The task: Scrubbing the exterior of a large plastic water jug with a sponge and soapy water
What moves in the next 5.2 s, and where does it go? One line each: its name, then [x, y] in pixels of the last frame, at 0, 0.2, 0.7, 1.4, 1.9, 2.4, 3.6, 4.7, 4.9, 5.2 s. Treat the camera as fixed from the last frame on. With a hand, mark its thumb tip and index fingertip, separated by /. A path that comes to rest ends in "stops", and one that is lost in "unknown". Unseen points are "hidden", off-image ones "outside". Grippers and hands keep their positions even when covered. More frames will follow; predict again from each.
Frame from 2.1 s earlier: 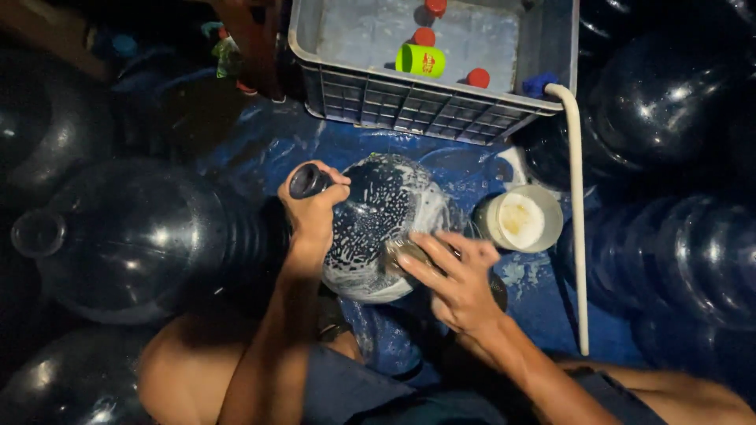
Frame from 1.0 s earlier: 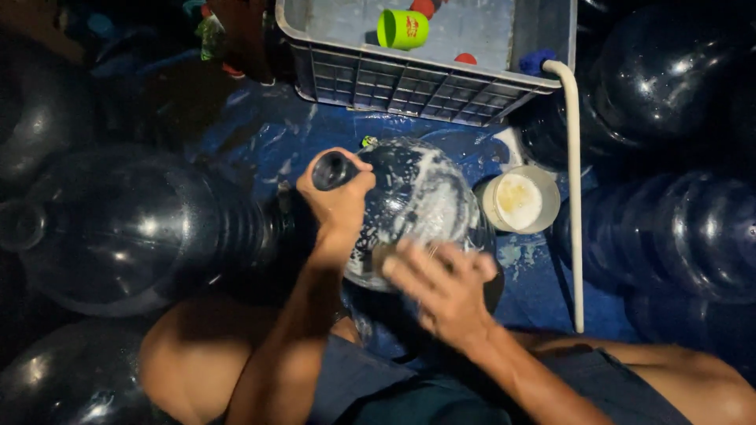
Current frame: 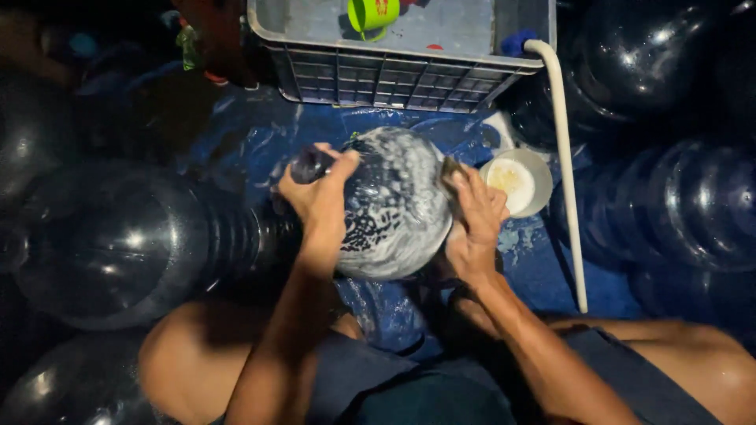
large soapy plastic water jug: [390, 207] [388, 210] [388, 207] [390, 204] [388, 208] [389, 208] [389, 211] [383, 230] [382, 238] [387, 249]
dark scrubbing sponge: [450, 175] [425, 170] [416, 186] [425, 237] [423, 185] [360, 252] [350, 266] [387, 253] [434, 225] [389, 251]
left hand: [358, 156]/[332, 148] [359, 169]/[341, 157] [339, 161]/[319, 150] [320, 164]/[309, 154] [321, 166]/[309, 155] [320, 161]/[306, 151] [328, 173]/[319, 164] [343, 195]/[330, 167] [349, 205]/[336, 176] [367, 219]/[360, 188]
right hand: [459, 206]/[453, 175] [456, 201]/[431, 168] [440, 219]/[416, 183] [426, 265]/[420, 237] [440, 224]/[422, 194] [406, 268]/[392, 247] [357, 298]/[331, 277] [423, 288]/[390, 260] [464, 265]/[437, 232] [443, 260]/[386, 243]

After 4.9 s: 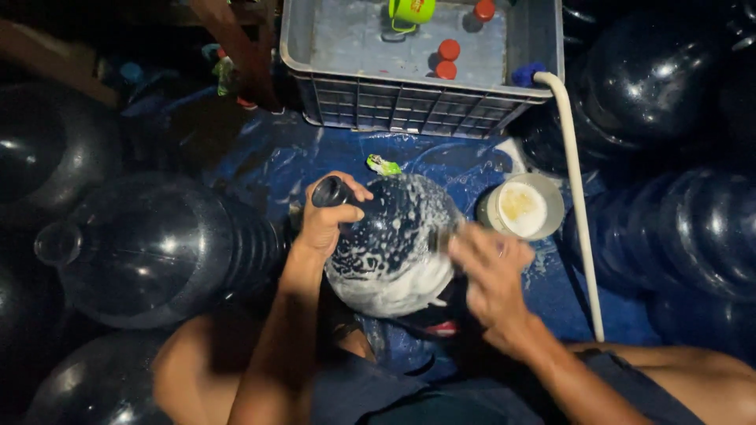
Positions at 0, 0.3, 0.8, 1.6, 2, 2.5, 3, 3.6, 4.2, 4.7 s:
large soapy plastic water jug: [396, 250] [400, 261] [409, 271] [413, 265] [394, 248] [394, 258] [400, 243] [406, 238] [398, 247] [405, 250]
dark scrubbing sponge: [446, 238] [402, 261] [416, 220] [415, 183] [426, 235] [431, 248] [452, 196] [384, 288] [431, 244] [399, 285]
left hand: [365, 218]/[355, 191] [382, 231]/[376, 202] [393, 237]/[392, 203] [397, 223]/[384, 175] [351, 189]/[332, 185] [354, 200]/[338, 182] [367, 217]/[350, 187] [374, 211]/[356, 185] [361, 219]/[345, 189] [382, 215]/[368, 190]
right hand: [475, 279]/[449, 245] [455, 272]/[400, 253] [460, 240]/[404, 220] [430, 204]/[420, 189] [455, 271]/[427, 241] [459, 280]/[432, 256] [471, 223]/[451, 193] [417, 339]/[380, 288] [452, 283]/[440, 256] [440, 309]/[397, 294]

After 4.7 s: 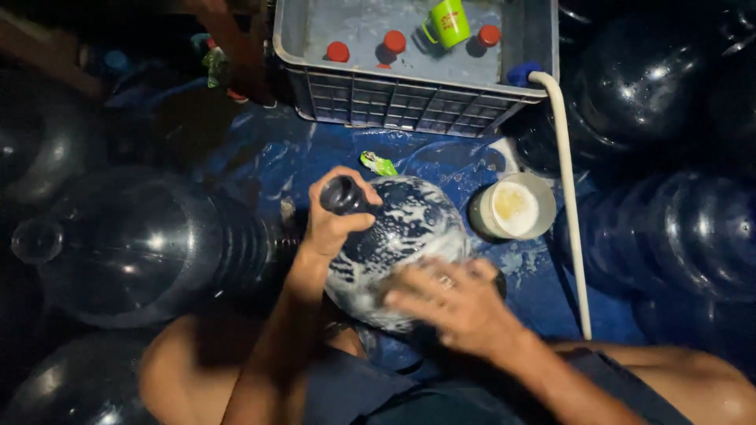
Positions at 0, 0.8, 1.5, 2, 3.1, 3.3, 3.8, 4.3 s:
large soapy plastic water jug: [399, 251] [407, 273] [393, 255] [386, 252] [392, 260] [383, 251] [389, 243] [387, 236]
dark scrubbing sponge: [392, 287] [399, 200] [436, 193] [412, 235] [407, 197] [418, 276] [422, 248] [433, 264]
left hand: [377, 216]/[363, 190] [392, 244]/[389, 217] [364, 225]/[354, 200] [355, 224]/[346, 196] [365, 230]/[362, 201] [356, 227]/[351, 201] [340, 207]/[326, 181] [324, 199]/[305, 184]
right hand: [433, 311]/[391, 296] [440, 222]/[388, 195] [452, 208]/[435, 181] [449, 252]/[409, 236] [449, 212]/[405, 197] [449, 309]/[409, 282] [440, 277]/[418, 252] [459, 274]/[440, 249]

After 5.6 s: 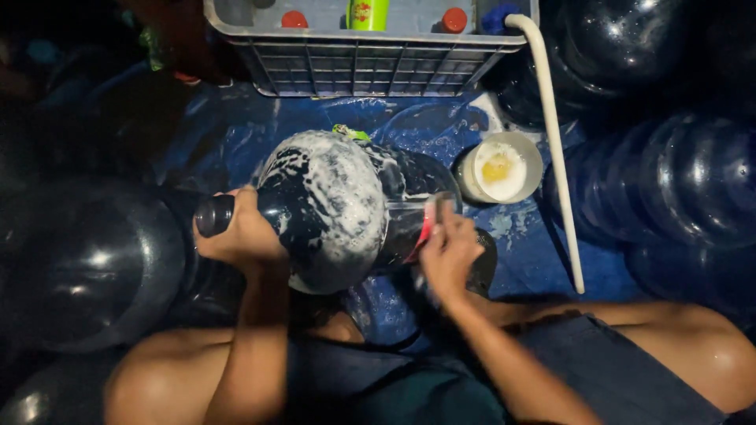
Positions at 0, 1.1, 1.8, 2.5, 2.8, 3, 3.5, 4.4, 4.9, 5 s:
large soapy plastic water jug: [343, 213] [343, 213] [345, 223] [345, 240] [349, 240] [344, 240] [352, 220] [346, 228] [347, 235] [344, 237]
dark scrubbing sponge: [441, 209] [408, 191] [403, 208] [407, 205] [411, 202] [408, 245] [415, 232] [410, 237] [419, 198] [400, 202]
left hand: [252, 178]/[224, 186] [272, 180]/[247, 181] [281, 184]/[257, 180] [293, 200]/[267, 188] [292, 184]/[272, 184] [283, 186]/[257, 181] [294, 187]/[262, 175] [287, 182]/[255, 172] [300, 193]/[264, 180] [302, 191]/[268, 176]
right hand: [439, 229]/[446, 205] [408, 217]/[414, 186] [412, 237]/[410, 199] [418, 232]/[413, 197] [419, 218]/[419, 189] [404, 265]/[418, 233] [409, 249]/[421, 222] [415, 258]/[411, 231] [431, 220]/[427, 188] [414, 231]/[408, 199]

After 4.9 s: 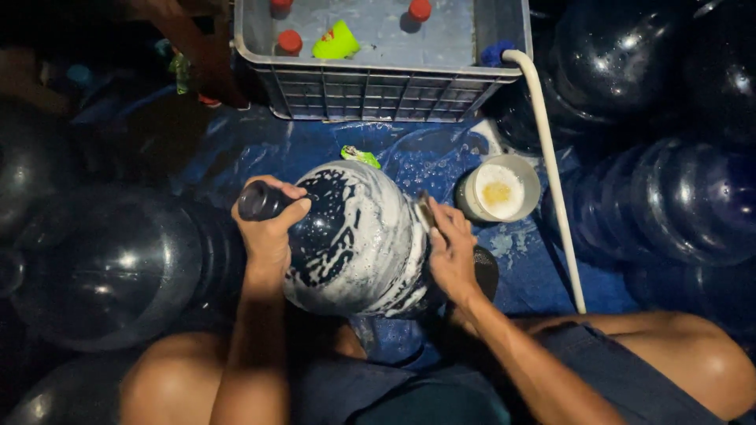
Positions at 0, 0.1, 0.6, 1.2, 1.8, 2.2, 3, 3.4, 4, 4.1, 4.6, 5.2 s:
large soapy plastic water jug: [357, 242] [353, 243] [354, 241] [360, 224] [361, 232] [363, 230] [369, 252] [361, 247] [351, 235] [351, 232] [346, 225] [362, 209]
dark scrubbing sponge: [425, 210] [408, 213] [421, 221] [425, 222] [427, 202] [409, 272] [420, 200] [424, 209] [405, 209] [416, 224] [414, 220] [427, 187]
left hand: [315, 201]/[282, 188] [317, 199]/[286, 184] [313, 196]/[287, 184] [311, 213]/[283, 196] [324, 229]/[302, 203] [302, 183]/[279, 183] [350, 219]/[328, 203] [323, 208]/[299, 193] [308, 185]/[287, 175] [296, 184]/[276, 178] [280, 180]/[257, 176] [311, 187]/[271, 144]
right hand: [436, 232]/[432, 201] [420, 240]/[415, 209] [431, 238]/[433, 210] [429, 246]/[432, 218] [436, 225]/[437, 192] [398, 293]/[421, 260] [424, 206]/[414, 200] [430, 233]/[432, 208] [416, 236]/[413, 203] [427, 248]/[424, 220] [422, 242]/[416, 207] [425, 218]/[435, 190]

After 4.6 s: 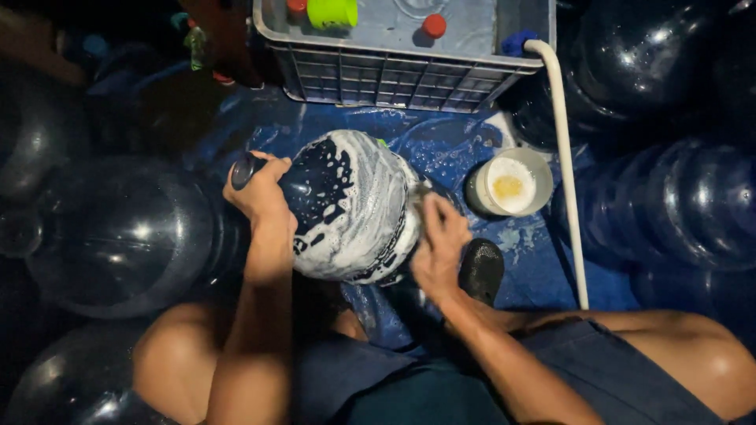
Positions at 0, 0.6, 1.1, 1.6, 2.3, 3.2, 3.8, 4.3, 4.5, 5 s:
large soapy plastic water jug: [357, 210] [374, 194] [374, 211] [373, 206] [371, 204] [367, 203] [370, 212] [366, 220] stops
dark scrubbing sponge: [425, 209] [439, 176] [422, 161] [421, 189] [403, 226] [437, 192] [412, 203] [453, 216] [423, 210] [431, 204]
left hand: [293, 162]/[270, 157] [325, 169]/[287, 124] [325, 171]/[301, 170] [311, 165]/[289, 161] [308, 157]/[286, 154] [298, 157]/[272, 156] [312, 165]/[286, 157] [306, 174]/[280, 162] stops
right hand: [431, 231]/[428, 195] [436, 207]/[448, 179] [433, 168]/[430, 157] [430, 215]/[431, 183] [420, 248]/[409, 223] [448, 222]/[437, 194] [422, 234]/[418, 203] [469, 245]/[458, 219] [437, 241]/[426, 212] [444, 234]/[439, 205]

